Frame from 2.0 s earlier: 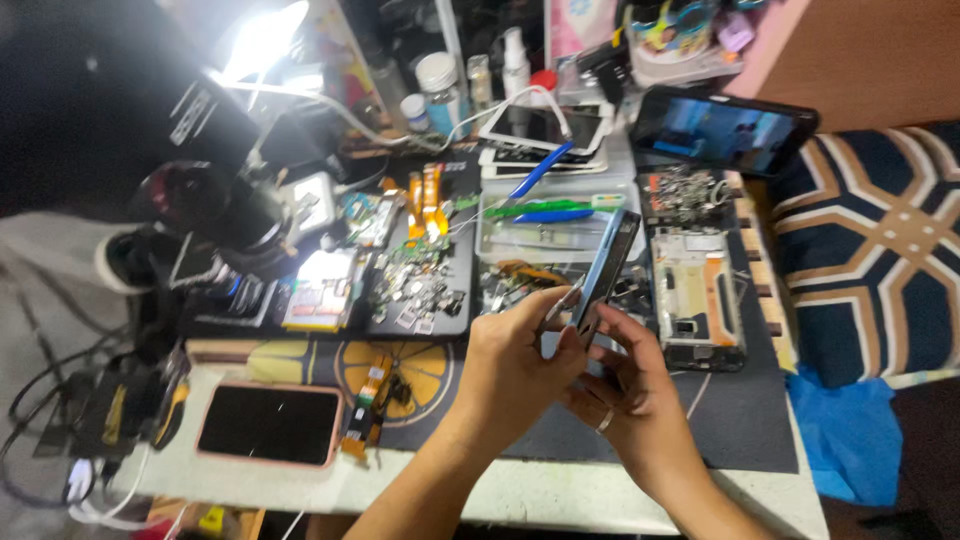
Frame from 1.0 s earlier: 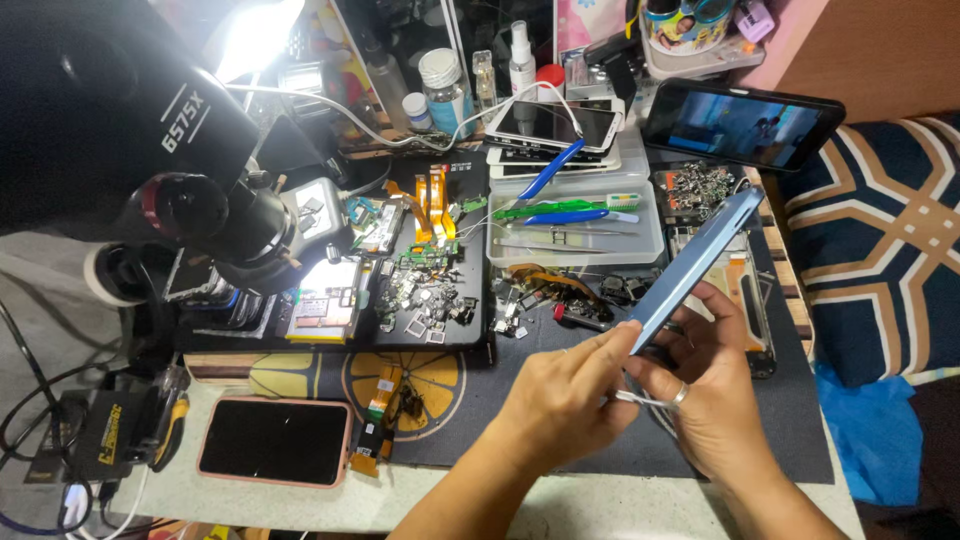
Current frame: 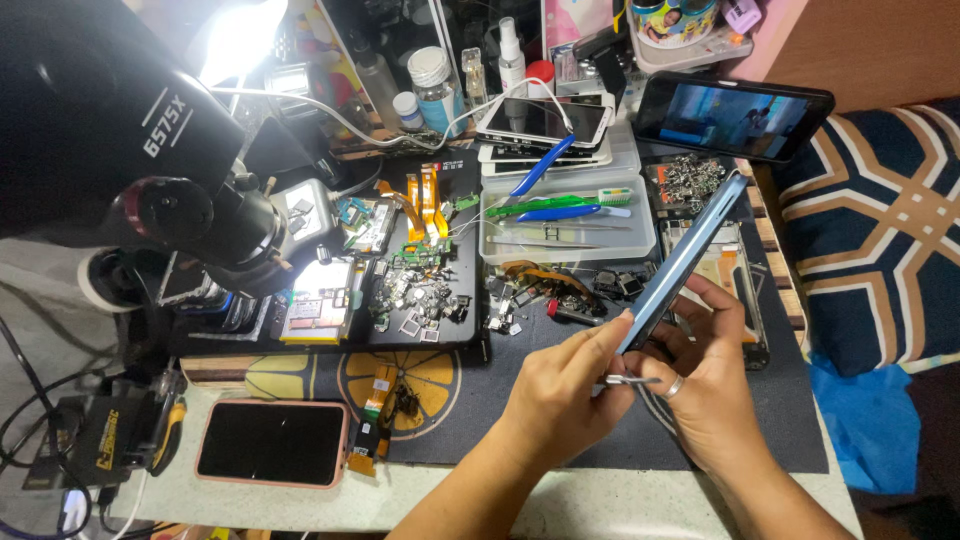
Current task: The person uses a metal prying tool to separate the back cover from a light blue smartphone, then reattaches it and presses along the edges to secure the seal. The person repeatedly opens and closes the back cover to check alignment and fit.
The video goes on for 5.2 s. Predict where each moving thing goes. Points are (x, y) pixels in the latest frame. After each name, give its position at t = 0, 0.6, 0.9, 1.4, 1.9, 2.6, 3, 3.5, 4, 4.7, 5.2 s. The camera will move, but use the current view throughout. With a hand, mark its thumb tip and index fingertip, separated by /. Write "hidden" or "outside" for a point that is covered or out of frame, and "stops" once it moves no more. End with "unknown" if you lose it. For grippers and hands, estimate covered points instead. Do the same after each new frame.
light blue phone back cover: (679, 264) (583, 314) (555, 325) (556, 341) (570, 356) (583, 370) (594, 372) (594, 378) (734, 307) (684, 297) (718, 290)
black smartphone body: (689, 268) (600, 319) (591, 336) (595, 344) (610, 358) (621, 361) (635, 359) (636, 367) (753, 318) (691, 305) (721, 298)
metal tweezers (prying tool): (624, 381) (562, 345) (533, 328) (489, 303) (500, 295) (511, 304) (515, 303) (516, 304) (573, 294) hidden hidden
left hand: (619, 377)/(626, 316) (573, 329)/(561, 265) (548, 336)/(530, 247) (534, 316)/(530, 277) (539, 320)/(543, 297) (556, 324)/(556, 302) (558, 328)/(564, 308) (561, 330)/(565, 315) (549, 322)/(565, 286) (648, 393)/(622, 334) (650, 391)/(624, 324)
right hand: (637, 360)/(687, 281) (588, 428)/(617, 328) (592, 438)/(606, 338) (603, 452)/(607, 342) (632, 466)/(625, 354) (610, 443)/(655, 348) (624, 444)/(685, 333) (634, 454)/(687, 345) (721, 400)/(725, 305) (685, 378)/(654, 324) (668, 374)/(665, 301)

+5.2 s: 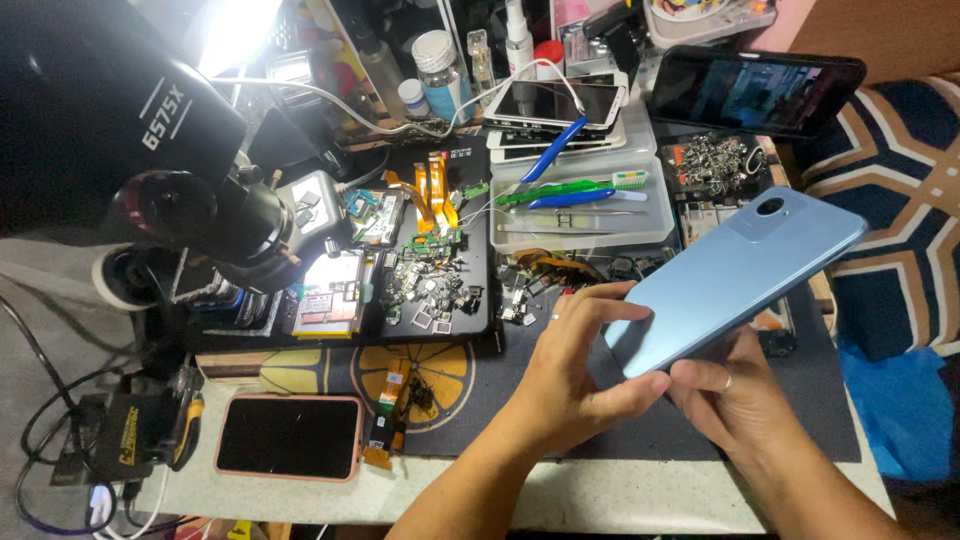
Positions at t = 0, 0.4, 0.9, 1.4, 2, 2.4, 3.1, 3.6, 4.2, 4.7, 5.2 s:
light blue phone back cover: (732, 282) (750, 296) (752, 294) (756, 292) (737, 279) (711, 266) (690, 252) (693, 252) (693, 251) (708, 259) (709, 260)
black smartphone body: (735, 289) (753, 303) (757, 302) (759, 300) (743, 305) (733, 304) (727, 293) (732, 294) (734, 290) stops
left hand: (663, 387)/(635, 319) (661, 404)/(636, 328) (662, 398)/(644, 335) (665, 416)/(651, 331) (646, 377)/(635, 315) (615, 355)/(617, 302) (589, 341)/(603, 293) (591, 342)/(605, 293) (594, 340)/(605, 292) (612, 349)/(615, 295) (620, 349)/(621, 297)
right hand: (681, 368)/(677, 293) (685, 391)/(675, 303) (676, 381)/(678, 296) (674, 375)/(675, 298) (670, 383)/(667, 290) (669, 377)/(665, 290) (684, 381)/(666, 298) (684, 380)/(666, 299) (685, 376)/(672, 298) (676, 374)/(666, 269) (667, 365)/(665, 268)

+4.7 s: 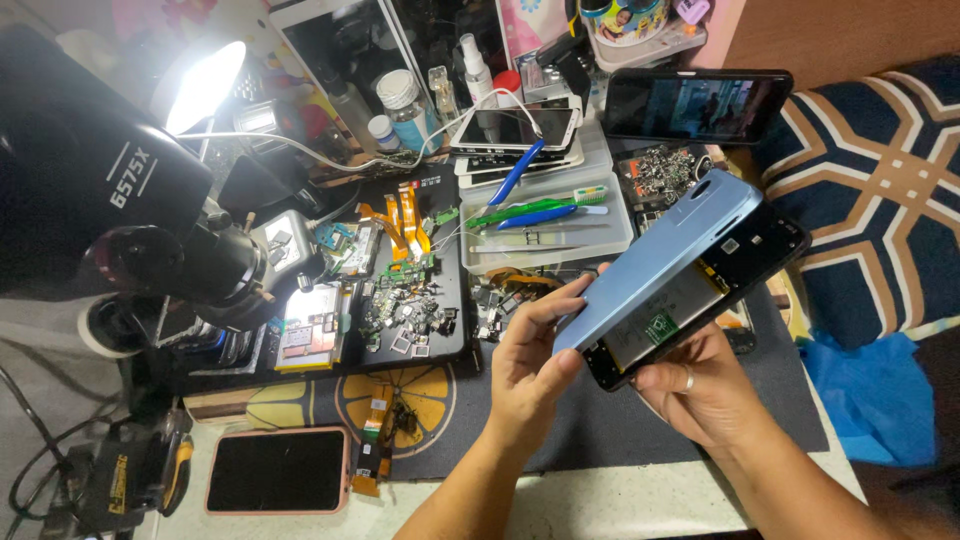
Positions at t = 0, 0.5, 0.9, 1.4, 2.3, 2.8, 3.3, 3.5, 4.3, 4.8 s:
light blue phone back cover: (657, 262) (659, 263) (655, 262) (646, 260) (643, 264) (635, 257) (660, 270) (666, 276) (681, 288) (675, 287)
black smartphone body: (694, 295) (692, 290) (690, 289) (681, 283) (680, 287) (673, 285) (690, 301) (701, 300) (709, 319) (702, 319)
left hand: (575, 354)/(577, 303) (584, 353)/(584, 304) (586, 354)/(585, 304) (583, 354)/(584, 309) (577, 352)/(579, 303) (571, 346)/(574, 300) (586, 361)/(591, 311) (586, 364)/(590, 311) (598, 380)/(590, 309) (593, 377)/(576, 304)
right hand: (638, 373)/(625, 275) (631, 365)/(624, 273) (631, 363)/(621, 271) (628, 361)/(619, 272) (633, 358)/(622, 272) (653, 315)/(632, 281) (687, 286)/(677, 267) (678, 293)/(682, 273) (669, 296)/(724, 263) (670, 300)/(718, 264)

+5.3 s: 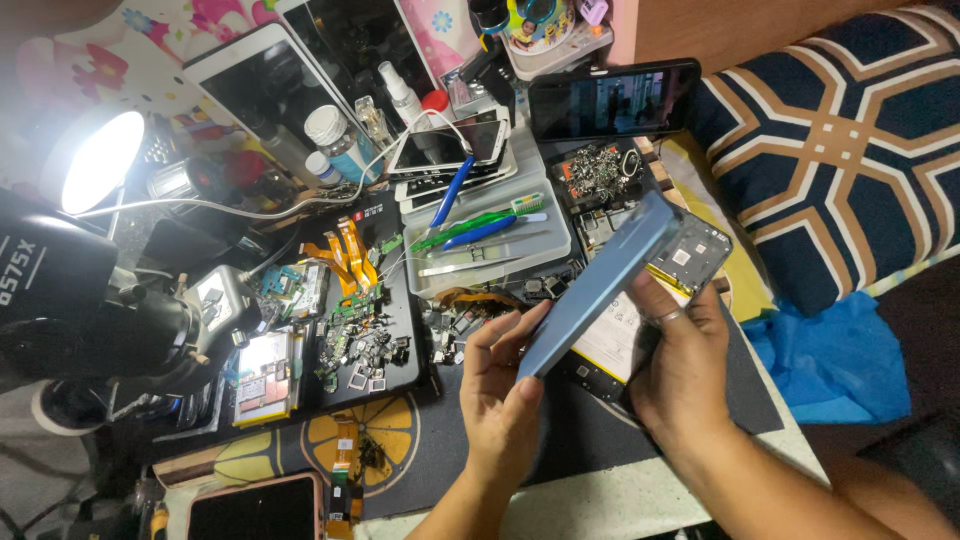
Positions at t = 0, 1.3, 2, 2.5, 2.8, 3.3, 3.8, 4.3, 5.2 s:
light blue phone back cover: (600, 287) (597, 284) (600, 284) (616, 289) (617, 292) (628, 295) (633, 301) (639, 314) (605, 378)
black smartphone body: (639, 312) (641, 310) (638, 310) (645, 314) (634, 319) (636, 305) (636, 307) (641, 318) (602, 379)
left hand: (532, 380)/(513, 316) (529, 375)/(511, 312) (549, 369)/(511, 310) (574, 379)/(555, 331) (583, 380)/(562, 334) (598, 388)/(570, 334) (608, 404)/(585, 347) (602, 398)/(572, 349) (582, 417)/(565, 414)
right hand: (641, 284)/(653, 257) (624, 290)/(638, 263) (621, 304)/(636, 274) (647, 305)/(643, 268) (682, 282)/(643, 268) (713, 267)/(655, 243) (637, 288)/(644, 264) (620, 303)/(635, 274) (611, 372)/(596, 326)

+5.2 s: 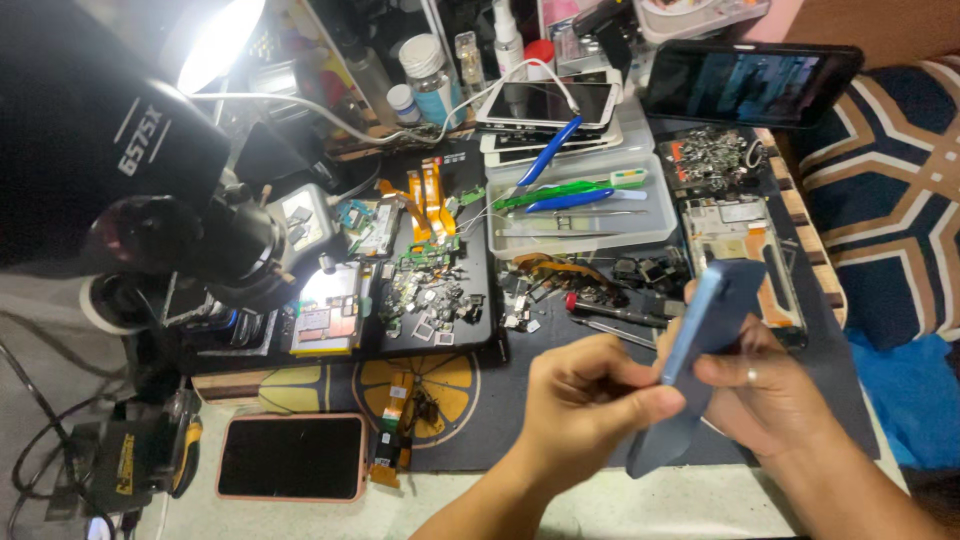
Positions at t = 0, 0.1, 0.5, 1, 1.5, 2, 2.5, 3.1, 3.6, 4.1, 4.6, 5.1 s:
light blue phone back cover: (696, 368) (700, 371) (692, 371) (682, 361) (677, 369) (661, 382) (647, 409) (689, 374) (676, 365) (689, 369) (687, 373) (687, 381)
black smartphone body: (691, 368) (696, 371) (687, 371) (677, 362) (674, 369) (661, 382) (647, 409) (685, 374) (673, 365) (685, 369) (683, 373) (684, 381)
left hand: (672, 402)/(650, 395) (680, 409)/(662, 400) (685, 398)/(668, 393) (666, 377)/(644, 375) (624, 352)/(628, 316) (623, 345)/(616, 336) (599, 334)/(595, 334) (663, 401)/(663, 358) (655, 372)/(635, 360) (651, 361)/(656, 353) (644, 354)/(650, 365) (647, 373)/(646, 371)
right hand: (700, 362)/(683, 313) (717, 374)/(690, 304) (715, 367)/(686, 306) (697, 351)/(677, 317) (676, 365)/(677, 306) (651, 383)/(654, 322) (635, 411)/(633, 347) (708, 364)/(692, 325) (684, 357)/(672, 309) (699, 352)/(685, 317) (695, 357)/(683, 329) (694, 367)/(681, 333)

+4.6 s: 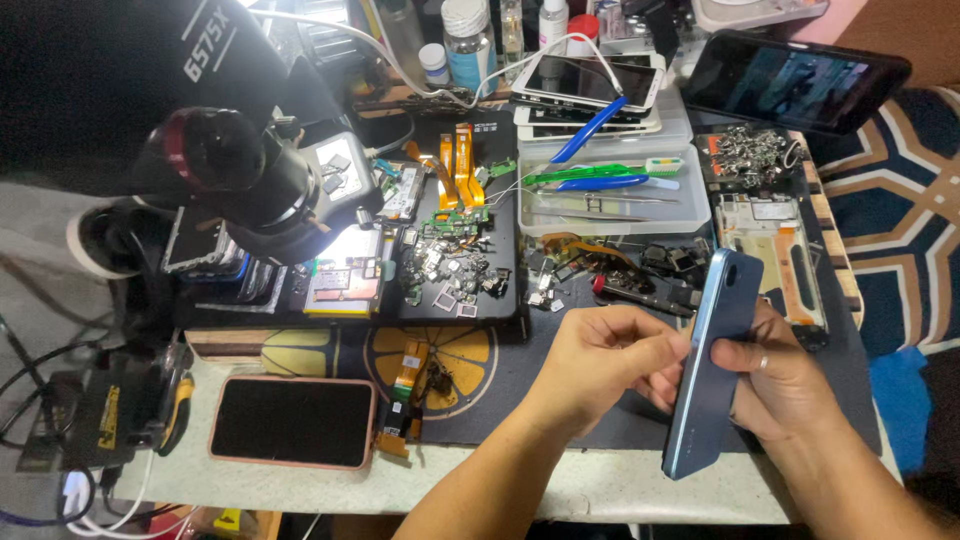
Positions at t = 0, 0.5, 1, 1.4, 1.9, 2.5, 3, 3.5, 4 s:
light blue phone back cover: (713, 363) (711, 370) (707, 363) (736, 333) (765, 305) (774, 315) (756, 268) (717, 337) (720, 374)
black smartphone body: (708, 363) (708, 370) (704, 363) (736, 333) (765, 305) (774, 315) (756, 268) (718, 321) (722, 335)
left hand: (676, 340)/(678, 352) (678, 359)/(674, 358) (674, 350)/(672, 350) (683, 365)/(672, 354) (695, 371)/(687, 364) (696, 384)/(686, 373) (692, 350)/(679, 339) (678, 351)/(670, 293) (683, 378)/(674, 342)
right hand: (720, 348)/(706, 320) (717, 358)/(702, 324) (709, 350)/(696, 314) (724, 320)/(743, 273) (753, 289)/(782, 233) (761, 291)/(797, 234) (720, 321)/(741, 274) (768, 358)/(747, 310) (782, 364)/(754, 313)

